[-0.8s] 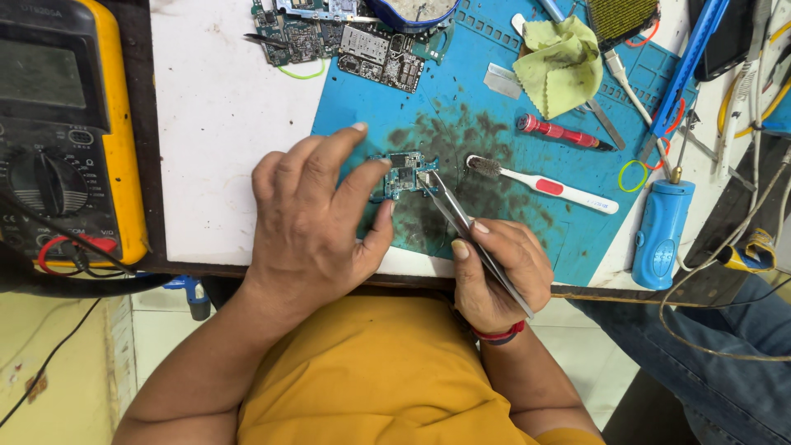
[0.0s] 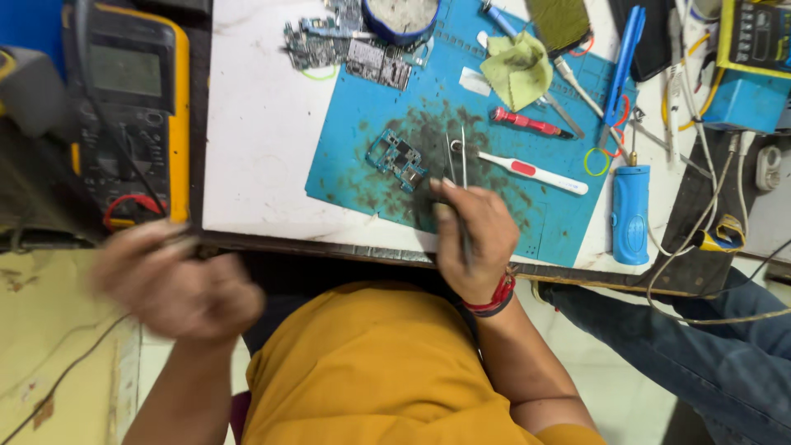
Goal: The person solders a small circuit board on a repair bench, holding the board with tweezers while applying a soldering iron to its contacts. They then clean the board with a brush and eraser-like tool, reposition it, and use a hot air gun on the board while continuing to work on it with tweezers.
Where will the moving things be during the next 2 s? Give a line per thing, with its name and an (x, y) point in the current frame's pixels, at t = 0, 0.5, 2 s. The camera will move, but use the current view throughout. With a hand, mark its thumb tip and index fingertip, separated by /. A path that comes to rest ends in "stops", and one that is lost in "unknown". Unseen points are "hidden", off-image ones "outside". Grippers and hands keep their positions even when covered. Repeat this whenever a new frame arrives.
small blue circuit board: (398, 158) (392, 164) (403, 182)
metal tweezers: (461, 198) (439, 183) (502, 248)
black and yellow hot air gun: (37, 142) (13, 124) (189, 250)
left hand: (218, 237)/(173, 220) (104, 206)/(55, 203) (302, 214)/(266, 175)
right hand: (439, 205)/(447, 181) (397, 195)/(417, 169) (500, 261)/(502, 209)

